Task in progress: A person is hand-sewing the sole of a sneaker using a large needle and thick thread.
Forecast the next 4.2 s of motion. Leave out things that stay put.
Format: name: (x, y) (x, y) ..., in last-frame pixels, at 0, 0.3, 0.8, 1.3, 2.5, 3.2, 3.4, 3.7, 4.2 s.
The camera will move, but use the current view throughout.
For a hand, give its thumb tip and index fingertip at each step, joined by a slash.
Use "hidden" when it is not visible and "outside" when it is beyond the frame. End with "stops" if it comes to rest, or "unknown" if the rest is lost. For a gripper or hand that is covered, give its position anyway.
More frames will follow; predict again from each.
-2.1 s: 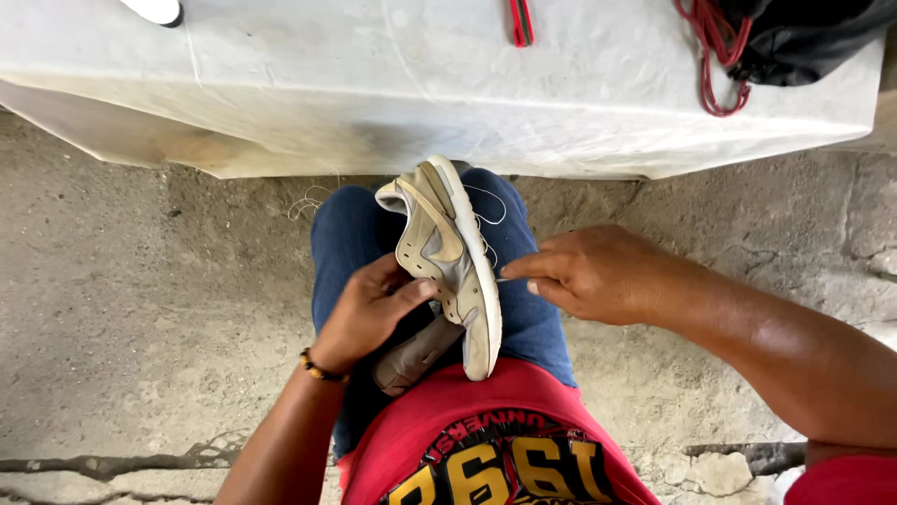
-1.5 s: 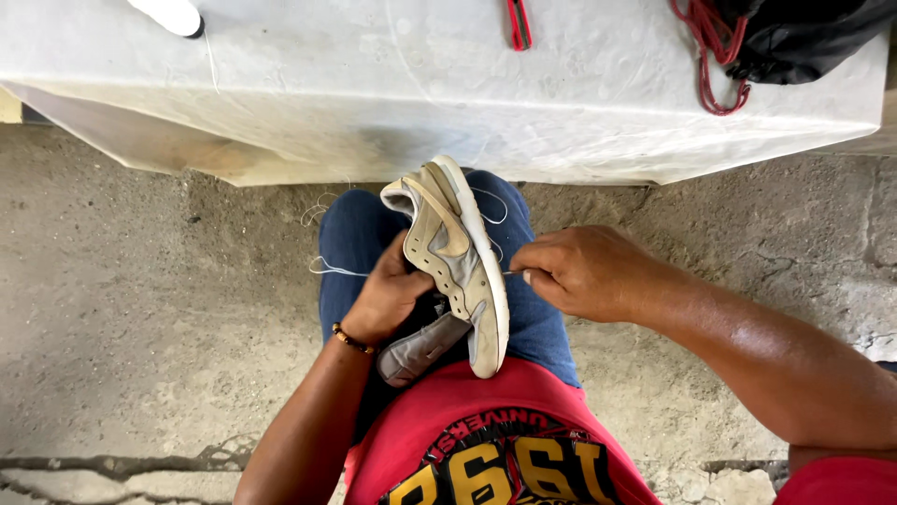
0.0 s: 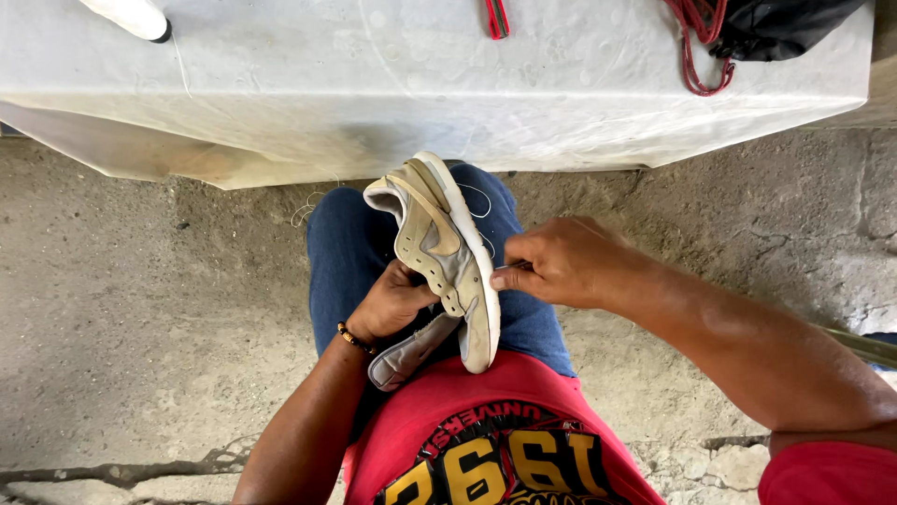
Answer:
beige and grey sneaker: (442, 254) (437, 254) (431, 259) stops
sewing awl with brown handle: (507, 267) (533, 254) (576, 212) (492, 258) (522, 268) (548, 216) (489, 251) (507, 249) (479, 263)
thick white thread: (479, 213) (476, 226) (517, 246) (465, 244) (472, 254) (485, 247) (475, 252) (476, 267) (471, 266)
left hand: (452, 288)/(461, 269) (446, 291)/(454, 269) (437, 262)/(431, 256) (330, 240)/(324, 260) (368, 245)/(412, 229) (421, 305)/(410, 319) (358, 285)/(347, 311) (379, 285)/(381, 288) (416, 291)/(420, 282)
right hand: (495, 269)/(518, 275) (485, 280)/(549, 266) (569, 206)/(568, 227) (457, 305)/(485, 286) (520, 264)/(501, 268) (543, 212)/(509, 190) (484, 258)/(459, 231) (498, 259)/(500, 284) (451, 292)/(477, 257)

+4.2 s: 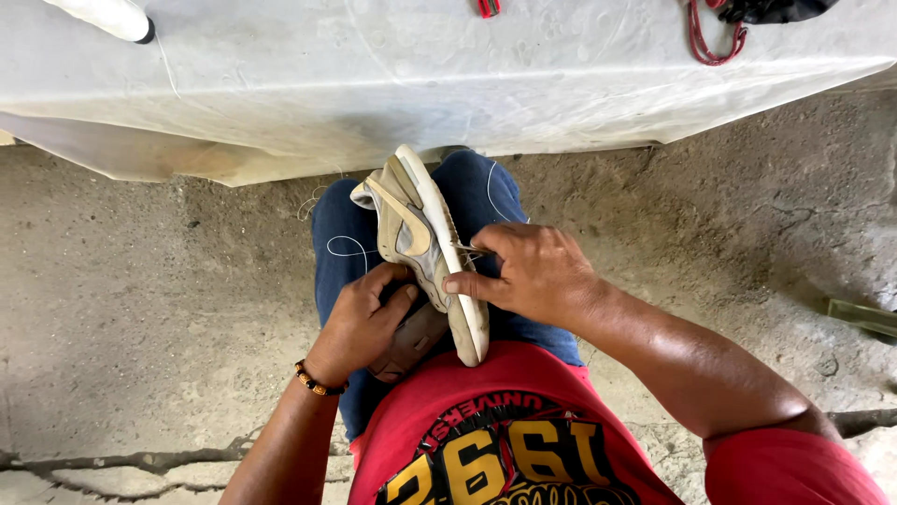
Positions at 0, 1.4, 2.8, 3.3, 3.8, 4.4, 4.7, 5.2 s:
beige and grey sneaker: (426, 248) (424, 247) (422, 249) (420, 249) (415, 247) (416, 248) (434, 253) (447, 254)
sewing awl with brown handle: (476, 252) (540, 203) (488, 278) (488, 277) (470, 274) (466, 261) (487, 258) (526, 248)
thick white thread: (471, 255) (475, 221) (490, 210) (490, 210) (490, 210) (490, 210) (490, 210) (349, 258)
left hand: (414, 283)/(419, 273) (312, 231)/(294, 225) (443, 294)/(440, 258) (460, 288)/(456, 264) (458, 288)/(455, 273) (460, 287)/(457, 266) (432, 273)/(437, 270) (285, 266)/(286, 262)
right hand: (448, 283)/(475, 246) (506, 209)/(502, 207) (518, 290)/(490, 274) (532, 282)/(492, 276) (506, 275)/(479, 275) (504, 263)/(476, 268) (530, 260)/(500, 264) (535, 256)/(503, 251)

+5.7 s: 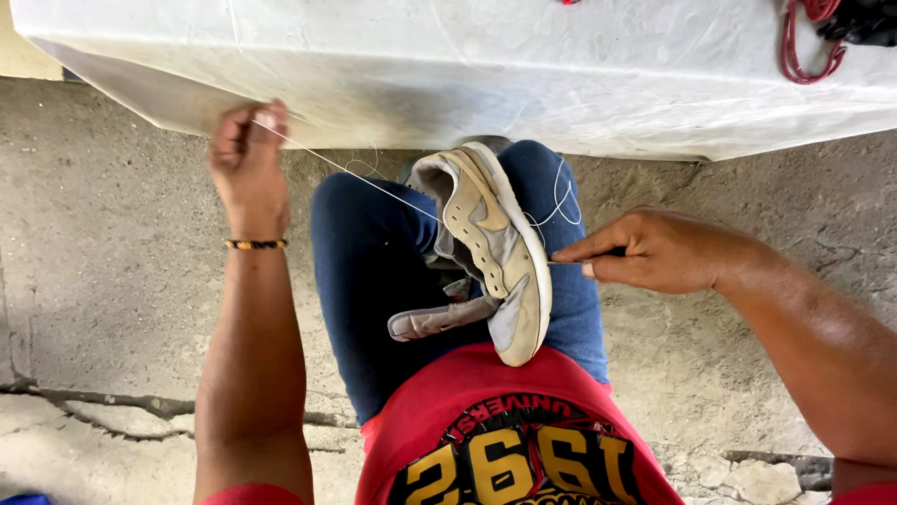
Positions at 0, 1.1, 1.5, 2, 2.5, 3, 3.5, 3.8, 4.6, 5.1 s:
beige and grey sneaker: (496, 247) (496, 247) (488, 250) (488, 250) (484, 251) (483, 251) (485, 252) (476, 251) stops
sewing awl with brown handle: (580, 260) (576, 257) (574, 259) (569, 260) (553, 263) (579, 255) (547, 264) (599, 282) (551, 259) (602, 254)
thick white thread: (357, 175) (432, 263) (544, 212) (549, 210) (545, 210) (545, 216) (540, 229) (554, 270) (533, 257) (556, 256)
left hand: (277, 108)/(269, 105) (355, 275)/(365, 280) (454, 257)/(459, 254) (494, 282)/(503, 273) (474, 292)/(480, 289) (482, 284)/(493, 277) (490, 268)/(486, 276) (443, 272)/(421, 286) (385, 235)/(363, 264) (391, 228)/(371, 259)
right hand: (590, 270)/(554, 259) (581, 263)/(550, 257) (581, 266)/(548, 256) (576, 270)/(548, 261) (535, 281)/(560, 278) (532, 278)/(601, 277) (547, 268)/(544, 293) (601, 271)/(585, 298) (560, 260)/(544, 256) (610, 263)/(581, 259)

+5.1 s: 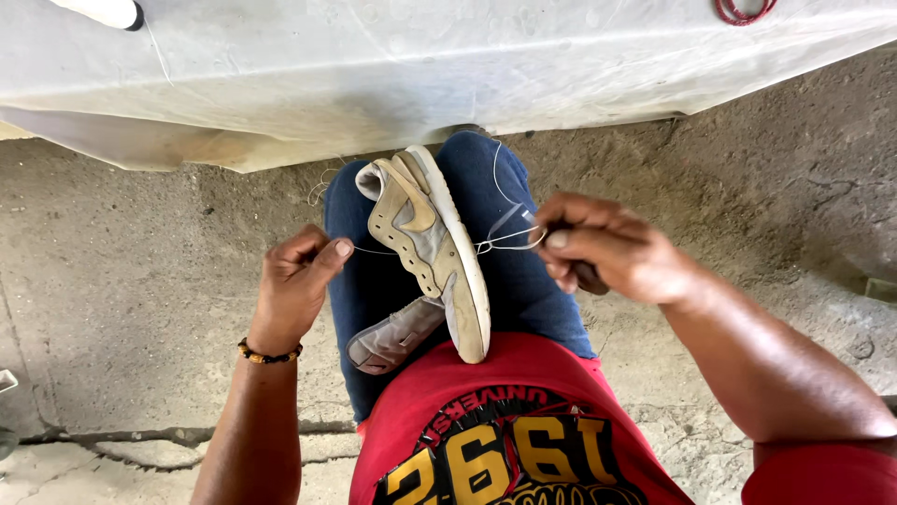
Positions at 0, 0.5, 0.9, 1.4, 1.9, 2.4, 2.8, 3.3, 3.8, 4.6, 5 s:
sewing awl with brown handle: (549, 233) (741, 72) (483, 240) (558, 247) (476, 240) (481, 256) (523, 214) (519, 198) (503, 261) (497, 285) (495, 279)
thick white thread: (499, 243) (489, 222) (468, 240) (489, 251) (478, 244) (479, 260) (482, 248) (481, 193) stops
left hand: (346, 237)/(332, 271) (317, 252)/(312, 280) (329, 270)/(328, 286) (399, 270)/(398, 271) (412, 268)/(403, 260) (350, 253)/(339, 278) (312, 244)/(331, 259) (429, 256)/(438, 231) (453, 295)/(457, 262) (451, 297)/(453, 267) (467, 299)/(468, 277)
right hand: (559, 241)/(530, 241) outside/(736, 12) (489, 231)/(454, 219) (539, 252)/(550, 281) (457, 290)/(492, 251) (464, 288)/(496, 272) (488, 231)/(489, 235) (509, 192)/(486, 172) (527, 283)/(492, 243) (532, 295)/(499, 278) (544, 284)/(500, 274)

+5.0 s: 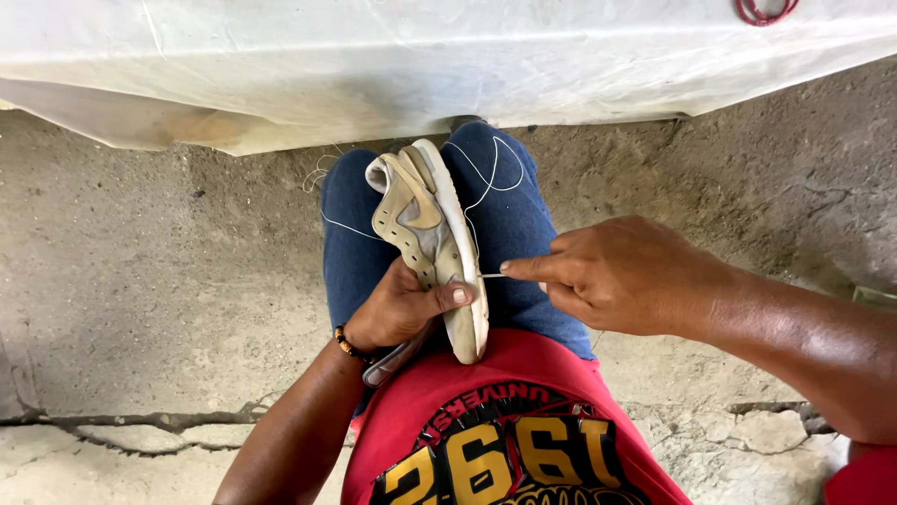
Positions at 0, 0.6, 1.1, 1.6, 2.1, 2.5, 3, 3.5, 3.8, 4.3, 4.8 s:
beige and grey sneaker: (432, 244) (426, 239) (427, 242) (443, 248) (458, 248) (460, 252) (454, 251) stops
sewing awl with brown handle: (500, 275) (478, 272) (469, 271) (502, 251) (545, 247) (545, 249) (540, 244) (524, 255) (527, 254) (530, 256) (516, 252)
thick white thread: (488, 188) (488, 188) (488, 188) (488, 188) (488, 188) (497, 188) (407, 256) (499, 191) stops
left hand: (470, 294)/(472, 272) (469, 288)/(466, 270) (465, 291)/(463, 268) (440, 237)/(443, 257) (323, 245)/(311, 233) (452, 255)/(447, 238) (340, 252)/(351, 259) (456, 262)/(466, 254) (464, 275)/(473, 259) (468, 275)/(481, 256) (465, 272)/(470, 251)
right hand: (551, 281)/(506, 270) (526, 281)/(486, 271) (507, 283)/(473, 275) (551, 263)/(516, 257) (556, 256)/(527, 248) (558, 255)/(529, 250) (549, 249)/(518, 245) (515, 263)/(512, 270) (513, 266)/(517, 269) (504, 269)/(554, 272) (505, 282)/(524, 279)

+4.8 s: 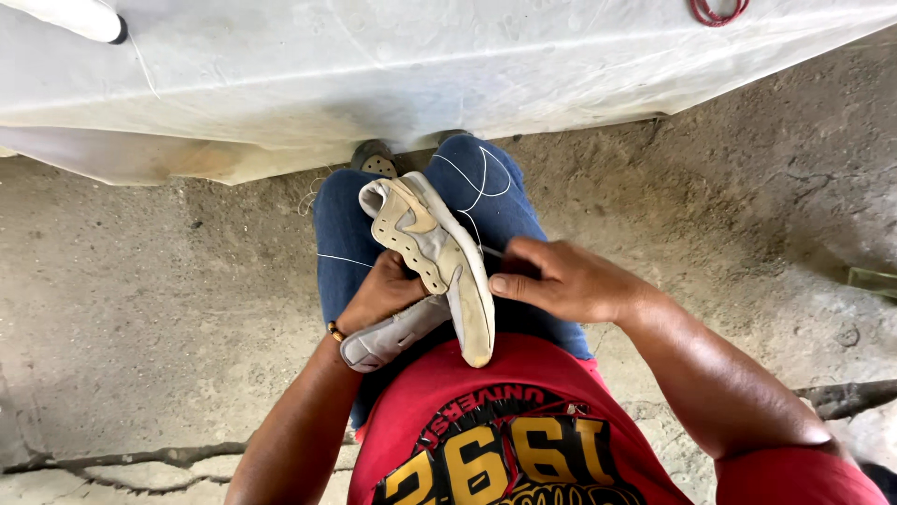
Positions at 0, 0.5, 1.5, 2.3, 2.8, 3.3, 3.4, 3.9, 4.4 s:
sewing awl with brown handle: (500, 255) (558, 226) (501, 245) (568, 230) (605, 178) (499, 239) (528, 249) (482, 254) (472, 263)
thick white thread: (478, 199) (510, 240) (479, 247) (503, 233) (494, 219) (480, 254) (486, 254) (485, 255) (472, 267)
left hand: (453, 279)/(457, 258) (448, 280)/(449, 263) (356, 249)/(344, 238) (384, 260)/(375, 250) (373, 277)/(368, 287) (350, 276)/(352, 275) (379, 279)/(386, 271) (406, 280)/(401, 278) (345, 252)/(329, 272)
right hand: (491, 285)/(511, 282) (534, 238)/(544, 249) (514, 243)/(500, 240) (568, 224)/(542, 228) (602, 161)/(574, 92) (491, 254)/(491, 263) (516, 257)/(522, 281) (458, 295)/(490, 262) (454, 298)/(487, 281)

